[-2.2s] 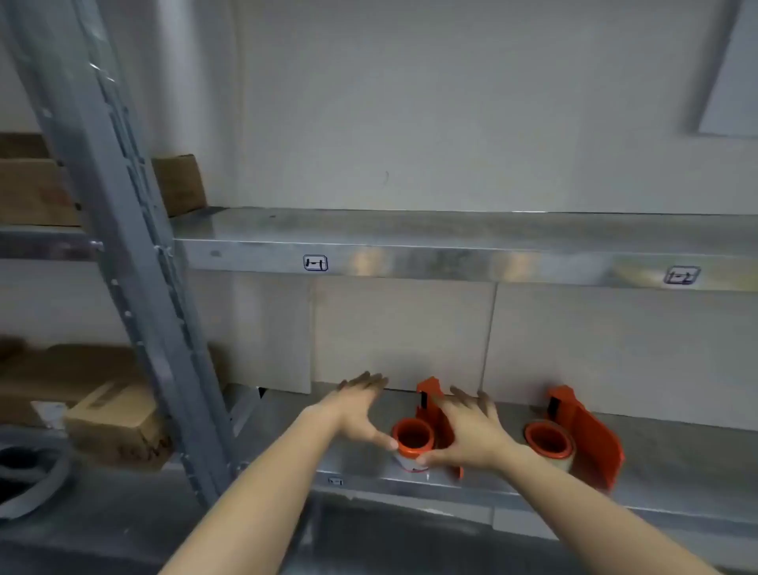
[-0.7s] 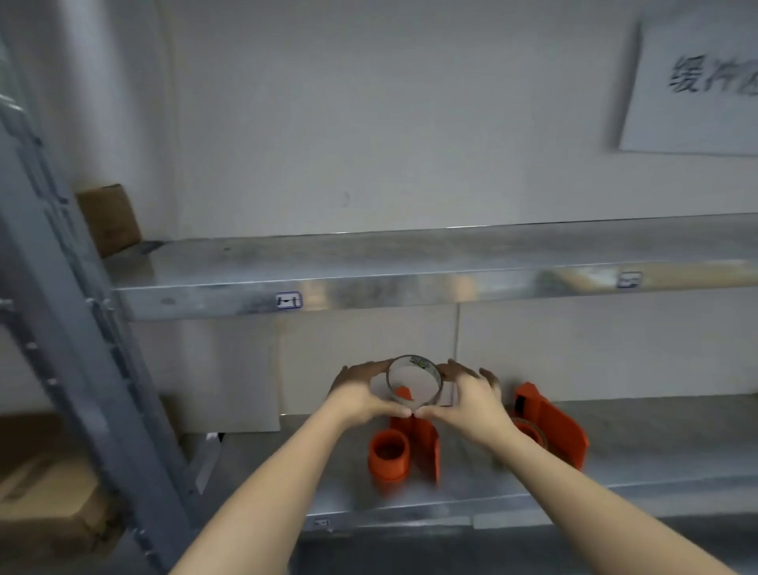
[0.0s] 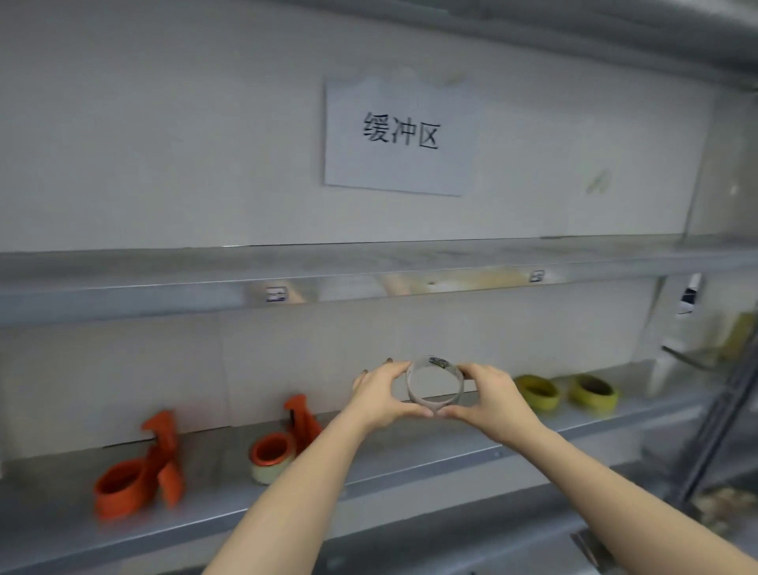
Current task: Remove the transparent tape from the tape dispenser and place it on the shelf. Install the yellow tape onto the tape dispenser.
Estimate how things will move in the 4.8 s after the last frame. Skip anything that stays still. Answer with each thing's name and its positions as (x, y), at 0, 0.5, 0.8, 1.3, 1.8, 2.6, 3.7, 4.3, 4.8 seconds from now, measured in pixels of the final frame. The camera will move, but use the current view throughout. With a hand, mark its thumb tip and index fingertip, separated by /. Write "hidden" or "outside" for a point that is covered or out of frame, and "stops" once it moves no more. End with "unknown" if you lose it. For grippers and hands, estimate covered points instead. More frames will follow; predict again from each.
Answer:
transparent tape roll: (435, 383) (480, 366) (478, 368) (468, 411) (464, 420) stops
yellow tape roll: (537, 394) (537, 394) (537, 394) (537, 394) (537, 394) (538, 390) (462, 372) (138, 474) (55, 461)
left hand: (439, 415)/(419, 362) (486, 386)/(462, 350) (490, 387)/(465, 360) (484, 422)/(449, 395) (492, 402)/(456, 370) (561, 398)/(519, 373) (477, 390)/(427, 357) (133, 524)/(65, 454) (34, 496)/outside
right hand: (435, 412)/(449, 370) (489, 383)/(492, 355) (491, 383)/(486, 359) (489, 421)/(475, 403) (510, 398)/(488, 372) (564, 384)/(546, 366) (491, 385)/(477, 357) (138, 525)/(146, 447) (24, 497)/(51, 439)

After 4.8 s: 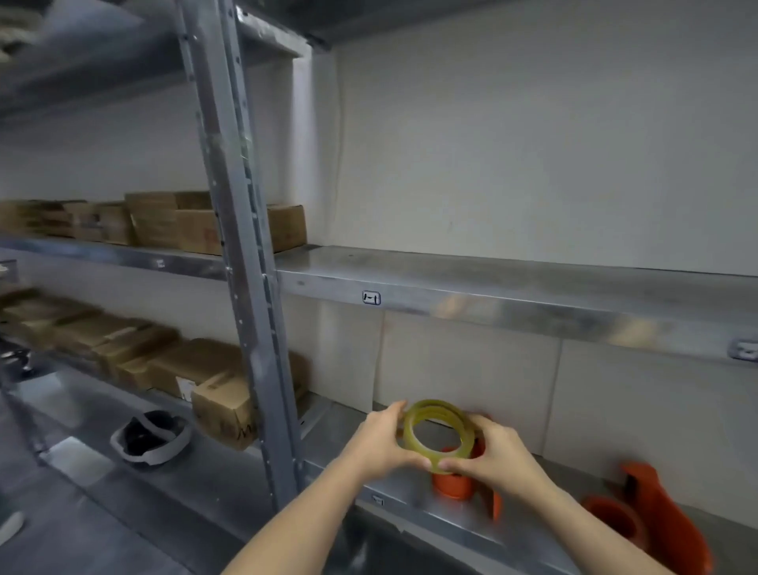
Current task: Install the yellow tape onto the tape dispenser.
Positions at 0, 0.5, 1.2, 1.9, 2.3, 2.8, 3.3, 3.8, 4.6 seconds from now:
yellow tape roll: (437, 436) (439, 444) (456, 463) (460, 468) (471, 481) (485, 455) (496, 461) (453, 506) outside
orange tape dispenser: (468, 480) (468, 480) (468, 480) (468, 480) (490, 470) (500, 472) (504, 473) (471, 517) outside
left hand: (436, 466)/(406, 396) (440, 471)/(440, 431) (456, 489)/(455, 452) (446, 496)/(455, 454) (450, 505)/(462, 461) (493, 461)/(502, 423) (508, 462)/(502, 413) (467, 493)/(473, 452) outside
right hand: (438, 468)/(446, 420) (423, 458)/(437, 434) (438, 477)/(466, 446) (446, 491)/(458, 447) (466, 507)/(475, 466) (484, 430)/(487, 409) (491, 429)/(493, 431) (454, 452)/(459, 451) outside

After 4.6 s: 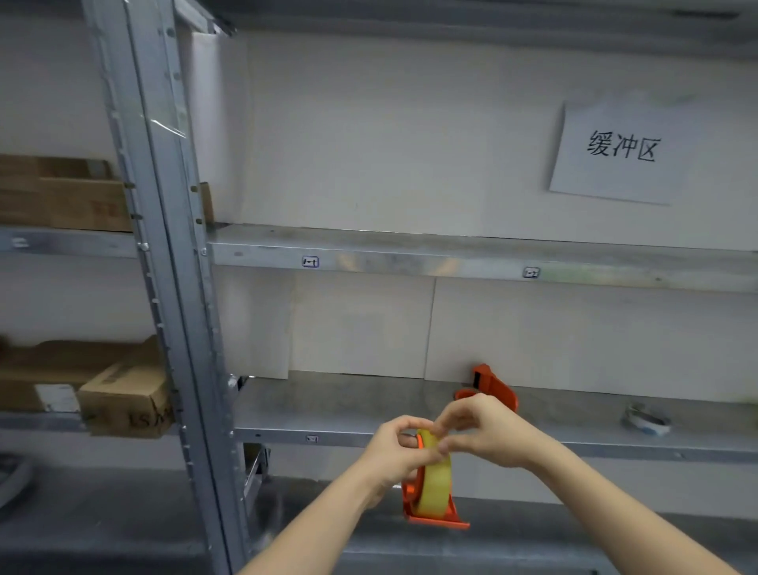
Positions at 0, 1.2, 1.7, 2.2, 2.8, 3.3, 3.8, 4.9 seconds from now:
yellow tape roll: (434, 475) (522, 531) (520, 498) (546, 530) (548, 556) (545, 545) (556, 548) (566, 571)
orange tape dispenser: (431, 484) (494, 536) (462, 536) (463, 505) outside outside outside outside
left hand: (451, 454)/(440, 430) (552, 521)/(496, 463) (473, 499)/(468, 471) (466, 465)/(481, 461) (574, 532)/(539, 492) (571, 564)/(495, 464) (588, 550)/(519, 483) outside/(558, 544)
right hand: (435, 445)/(429, 435) (522, 477)/(535, 489) (529, 447)/(531, 458) (574, 487)/(579, 507) (579, 489)/(572, 495) (559, 493)/(566, 492) (556, 480)/(556, 484) (568, 490)/(577, 497)

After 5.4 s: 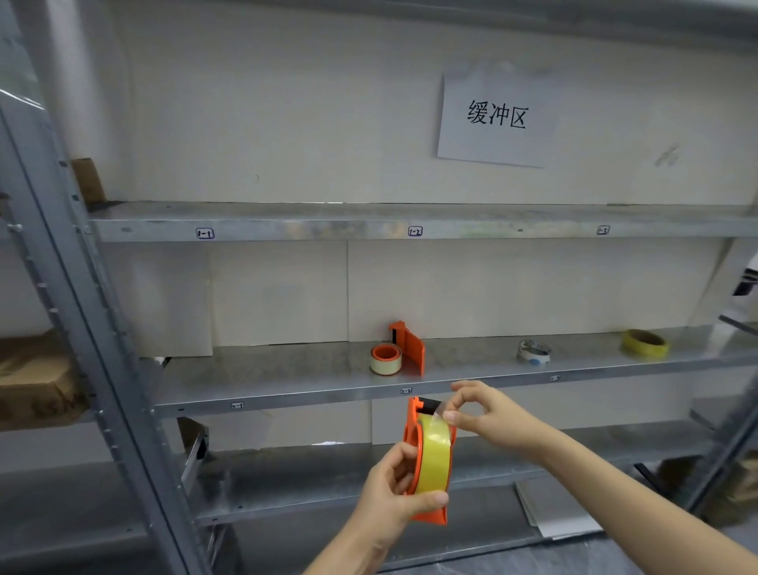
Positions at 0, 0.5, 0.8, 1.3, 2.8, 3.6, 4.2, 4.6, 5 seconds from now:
yellow tape roll: (434, 456) (450, 466) (449, 470) (456, 481) (455, 497) (451, 494) (447, 496) (451, 500) (457, 503)
orange tape dispenser: (429, 461) (443, 453) (457, 459) (463, 458) (455, 461) (448, 455) (445, 456) (449, 460) (455, 461)
left hand: (452, 512)/(423, 475) (459, 525)/(431, 480) (459, 523)/(444, 467) (475, 532)/(417, 404) (472, 550)/(444, 409) (466, 540)/(449, 411) (462, 539)/(447, 418) (465, 547)/(453, 421) (472, 551)/(458, 420)
right hand: (442, 415)/(447, 419) (458, 428)/(458, 427) (460, 425)/(463, 428) (461, 415)/(467, 421) (461, 411)/(462, 414) (449, 403)/(456, 407) (443, 403)/(452, 406) (450, 405)/(456, 409) (457, 407)/(461, 409)

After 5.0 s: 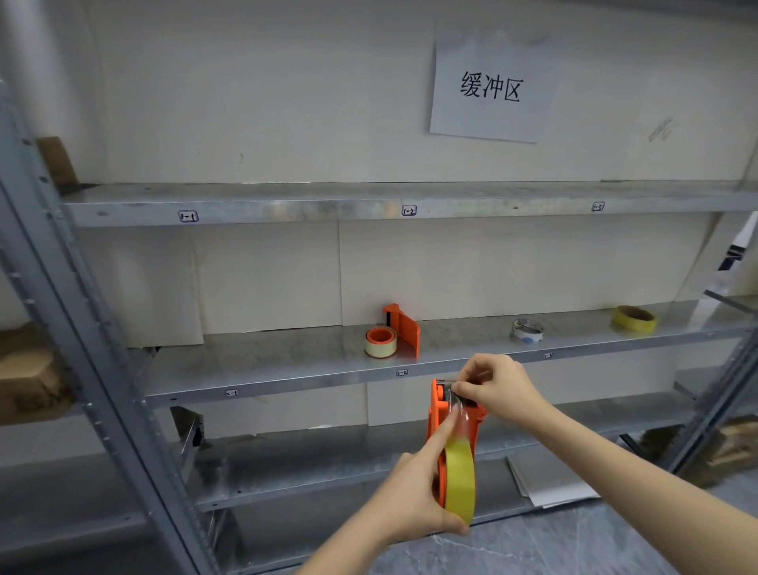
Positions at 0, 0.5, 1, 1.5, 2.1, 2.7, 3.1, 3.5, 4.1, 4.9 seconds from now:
yellow tape roll: (458, 481) (458, 490) (459, 490) (457, 489) (453, 488) (440, 490) (428, 488) (426, 482) (430, 479) (374, 436)
orange tape dispenser: (456, 441) (457, 450) (459, 452) (460, 451) (458, 445) (451, 449) (441, 446) (440, 439) (443, 438) (401, 406)
left hand: (475, 527)/(458, 401) (479, 541)/(450, 410) (480, 542)/(451, 411) (477, 533)/(454, 407) (469, 541)/(427, 399) (457, 536)/(434, 400) (443, 533)/(425, 400) (444, 525)/(419, 393) (449, 522)/(413, 390) (379, 457)/(372, 391)
right hand: (456, 388)/(461, 389) (448, 396)/(456, 397) (447, 397)/(457, 397) (449, 391)/(459, 393) (444, 381)/(457, 383) (441, 375)/(454, 376) (434, 373)/(448, 377) (434, 374)/(443, 362) (437, 367)/(432, 382) (421, 421)/(400, 346)

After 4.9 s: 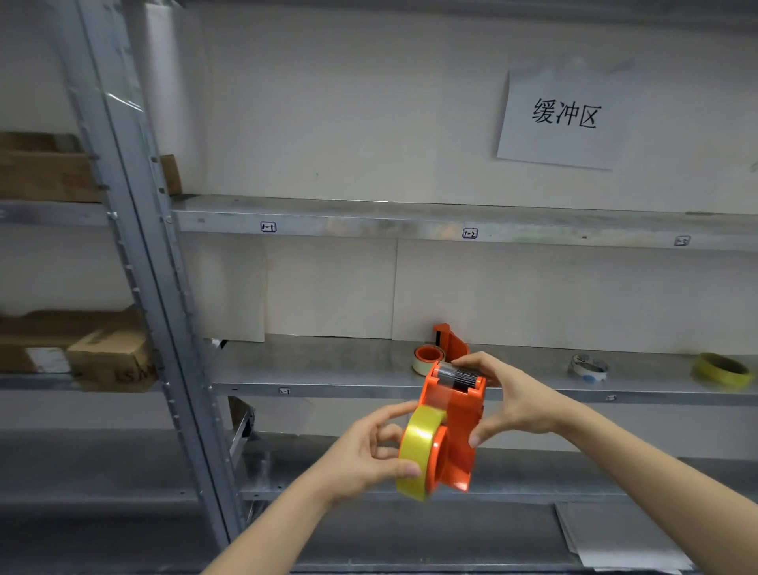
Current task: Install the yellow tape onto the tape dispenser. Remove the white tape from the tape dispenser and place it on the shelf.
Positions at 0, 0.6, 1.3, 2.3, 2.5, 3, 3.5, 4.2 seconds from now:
yellow tape roll: (422, 452) (398, 406) (297, 350) (307, 357) stops
orange tape dispenser: (450, 427) (430, 393) (323, 348) stops
left hand: (424, 474)/(421, 407) (398, 406)/(387, 364) (287, 345)/(297, 331) (288, 352)/(297, 349) (289, 346)/(298, 348) (288, 336)/(289, 316) (348, 322)/(349, 302) (446, 345)/(413, 321)
right hand: (468, 446)/(452, 367) (446, 407)/(435, 339) (337, 342)/(343, 314) (338, 338)/(338, 336) (336, 340)/(338, 338) (315, 324)/(340, 312) (347, 334)/(377, 308) (448, 351)/(450, 321)

